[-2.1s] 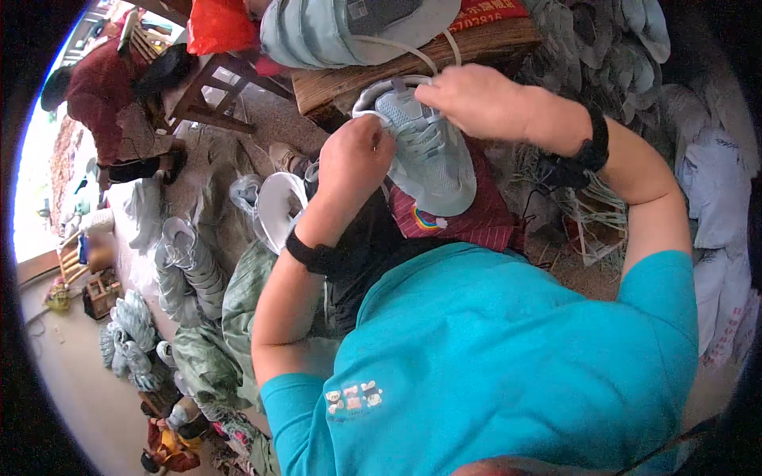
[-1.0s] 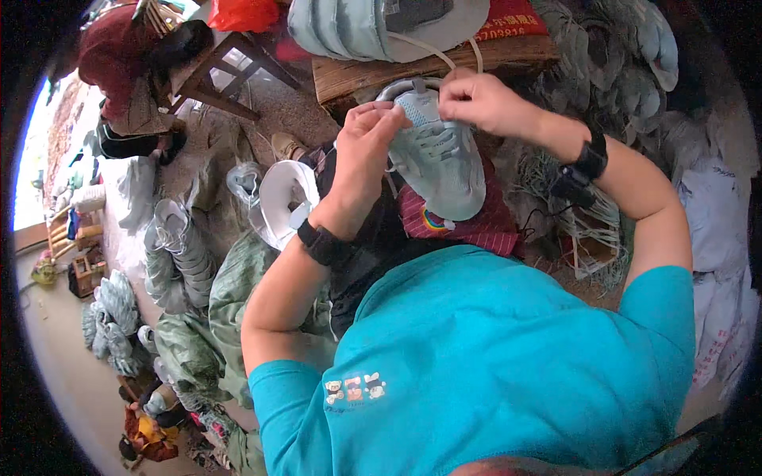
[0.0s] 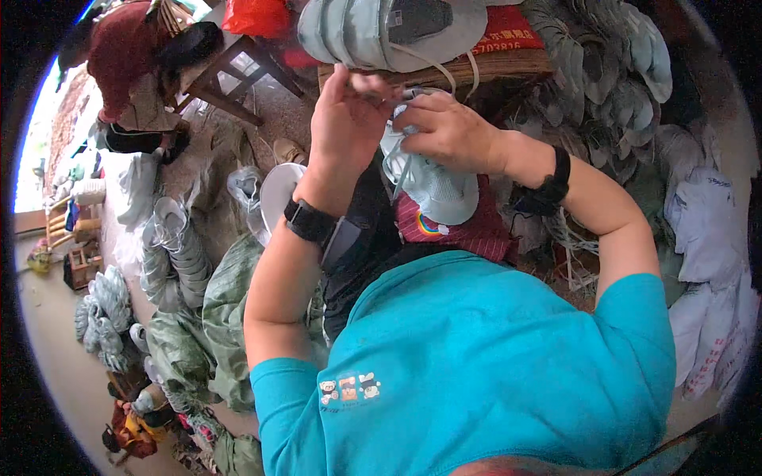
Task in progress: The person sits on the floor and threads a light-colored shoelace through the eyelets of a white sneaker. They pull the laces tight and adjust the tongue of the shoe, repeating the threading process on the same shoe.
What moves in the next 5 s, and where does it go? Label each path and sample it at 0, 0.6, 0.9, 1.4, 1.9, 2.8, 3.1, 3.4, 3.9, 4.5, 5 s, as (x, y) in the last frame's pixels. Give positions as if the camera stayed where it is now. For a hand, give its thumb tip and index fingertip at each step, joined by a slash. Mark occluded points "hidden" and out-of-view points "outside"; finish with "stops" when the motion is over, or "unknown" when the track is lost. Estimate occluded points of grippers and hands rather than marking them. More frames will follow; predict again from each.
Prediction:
pale sneaker upper: (433, 176) (429, 157) (430, 156) (429, 155) (431, 155) (430, 157) (447, 166) (422, 162) (413, 155) (426, 162) (449, 225)
pale gray-green shoelace: (400, 173) (434, 133) (434, 133) (430, 134) (433, 139) (430, 139) (444, 133) (411, 143) (421, 148) (421, 146) hidden
pale sneaker upper: (280, 200) (280, 200) (280, 200) (280, 200) (280, 200) (280, 200) (280, 200) (280, 200) (280, 200) (239, 208) (391, 135)
left hand: (338, 64)/(362, 81) (389, 138)/(388, 154) (396, 141)/(400, 165) (381, 137)/(388, 158) (393, 135)/(380, 153) (394, 121)/(386, 126) (437, 145)/(432, 141) (360, 104)/(367, 112) (276, 233)/(263, 234) (221, 225)/(204, 209) (453, 148)/(453, 140)
right hand: (418, 147)/(411, 142) (520, 65)/(509, 66) (491, 71)/(481, 74) (475, 87)/(467, 93) (461, 117)/(465, 125) (443, 117)/(455, 110) (416, 110)/(422, 105) (387, 118)/(396, 121) (402, 95)/(403, 103) (407, 107)/(403, 97) (436, 106)/(418, 102)

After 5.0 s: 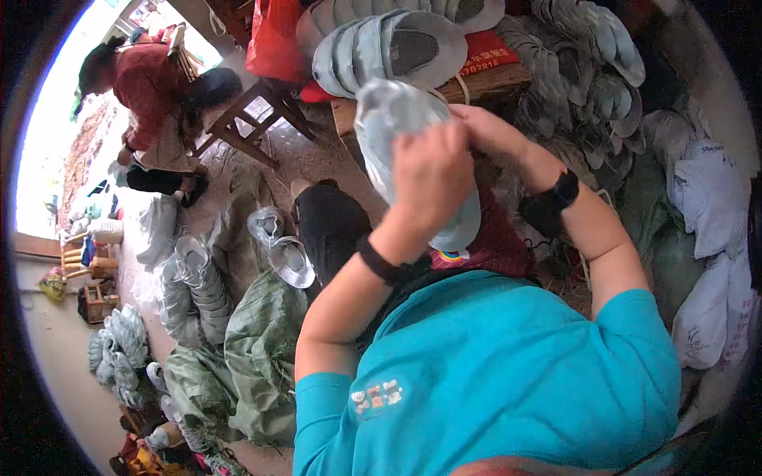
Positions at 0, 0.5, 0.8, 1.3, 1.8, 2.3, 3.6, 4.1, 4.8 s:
pale sneaker upper: (402, 149) (443, 176) (443, 178) (448, 182) (451, 173) (442, 168) (445, 166) (446, 165) (469, 143)
pale gray-green shoelace: hidden hidden hidden hidden hidden hidden hidden (565, 218) (509, 189)
left hand: (455, 151)/(454, 143) (406, 144)/(403, 124) (401, 114)/(394, 122) (420, 109)/(412, 115) (427, 134)/(405, 115) (411, 140)/(385, 119) (414, 144)/(391, 119) (413, 148)/(392, 119) (500, 206)/(504, 197)
right hand: (438, 122)/(423, 121) (426, 126)/(425, 89) (433, 135)/(428, 106) (441, 112)/(440, 105) (455, 127)/(450, 108) (566, 211)/(572, 205) (573, 211)/(576, 207) (567, 212)/(572, 209) (525, 182)/(524, 177)

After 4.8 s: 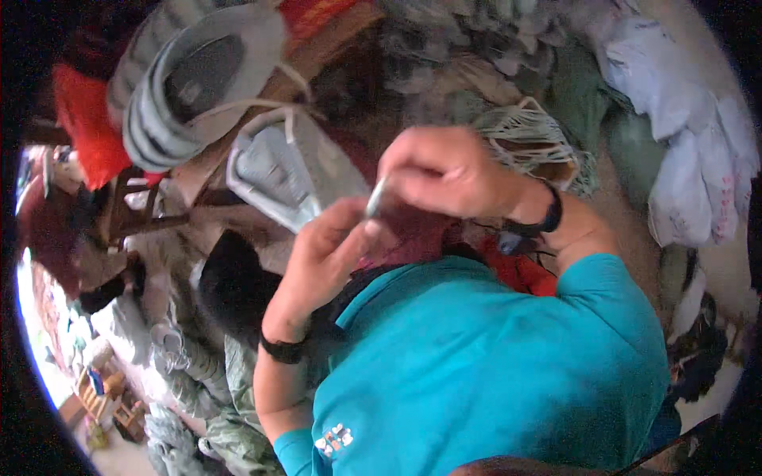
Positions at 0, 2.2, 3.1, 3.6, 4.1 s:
pale sneaker upper: (295, 173) (291, 193) (292, 194) (292, 196) (310, 180)
pale gray-green shoelace: (377, 198) (314, 193) (315, 196) (304, 195) (311, 195)
left hand: (374, 226)/(381, 202) (309, 215)/(304, 194) (317, 210)/(302, 197) (299, 209)/(296, 201) (194, 392)/(191, 385)
right hand: (393, 183)/(390, 175) (326, 187)/(328, 175) (322, 191)/(322, 178) (313, 193)/(313, 184) (382, 167)/(380, 159)

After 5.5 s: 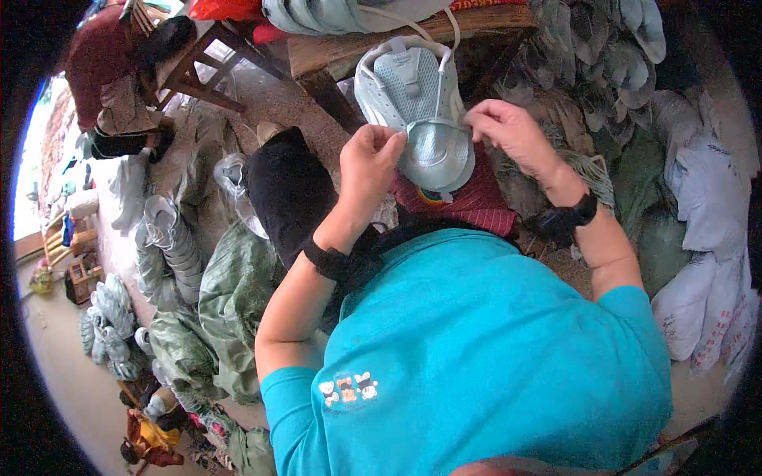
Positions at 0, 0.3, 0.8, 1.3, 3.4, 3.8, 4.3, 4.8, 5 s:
pale sneaker upper: (419, 119) (419, 118) (421, 116) (423, 118) (429, 139) (429, 140) (422, 116) (415, 118) (414, 114)
pale gray-green shoelace: (426, 123) (424, 121) (425, 120) (423, 123) (401, 99) (392, 78) (513, 175) (403, 114) (405, 118)
left hand: (400, 135)/(395, 139) (396, 128)/(401, 140) (407, 130)/(394, 128) (392, 136)/(397, 109) (390, 73)/(399, 75) (372, 54)/(385, 49) (486, 192)/(481, 209) (372, 104)/(369, 121) (395, 129)/(383, 133)
right hand: (472, 118)/(467, 123) (447, 118)/(451, 126) (446, 114)/(458, 117) (454, 118)/(438, 93) (409, 85)/(407, 78) (408, 53)/(407, 43) unknown

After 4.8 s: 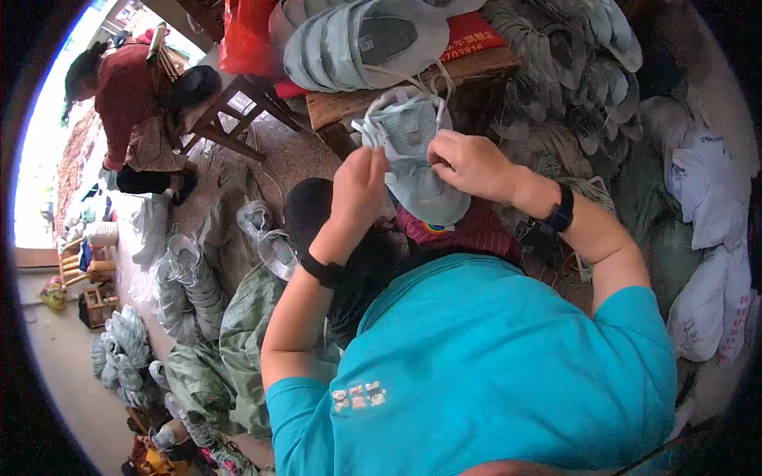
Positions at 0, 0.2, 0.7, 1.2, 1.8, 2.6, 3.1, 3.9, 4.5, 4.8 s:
pale gray-green shoelace: (407, 158) (409, 162) (413, 163) (409, 158) (406, 154) (385, 141) (390, 141) (421, 155) stops
left hand: (380, 151)/(380, 166) (402, 172)/(392, 176) (408, 168)/(406, 177) (368, 134)/(373, 118) (355, 123)/(379, 123) (308, 106)/(331, 131) (317, 77)/(364, 91) (183, 214)/(186, 212) (389, 168)/(396, 173) (393, 166)/(396, 175)
right hand: (439, 166)/(438, 157) (438, 166)/(440, 157) (447, 172)/(453, 162) (443, 111)/(446, 97) (438, 149)/(434, 140) (449, 167)/(448, 159) (390, 118)/(383, 128) (607, 97)/(602, 90) (452, 147)/(447, 153) (456, 143)/(455, 150)

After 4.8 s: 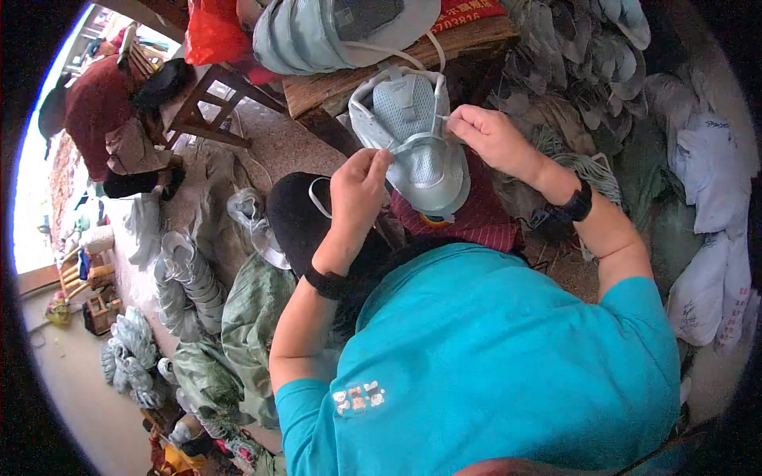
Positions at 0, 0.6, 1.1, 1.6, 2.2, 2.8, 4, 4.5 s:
pale sneaker upper: (412, 140) (414, 144) (409, 140) (416, 147) (400, 174) (400, 143) (412, 143) (416, 141)
pale gray-green shoelace: (414, 140) (418, 141) (413, 142) (420, 141) (396, 131) (380, 99) (407, 135) (415, 131)
left hand: (383, 152)/(387, 161) (383, 147)/(389, 159) (389, 151)/(384, 152) (402, 147)/(390, 142) (401, 119)/(397, 123) (355, 98)/(378, 96) (387, 148)/(378, 142) (382, 149)/(370, 144)
right hand: (453, 124)/(452, 131) (446, 133)/(454, 145) (449, 132)/(458, 128) (455, 127)/(448, 115) (422, 136)/(429, 136) (299, 24)/(292, 42) (426, 120)/(426, 115) (458, 118)/(452, 106)

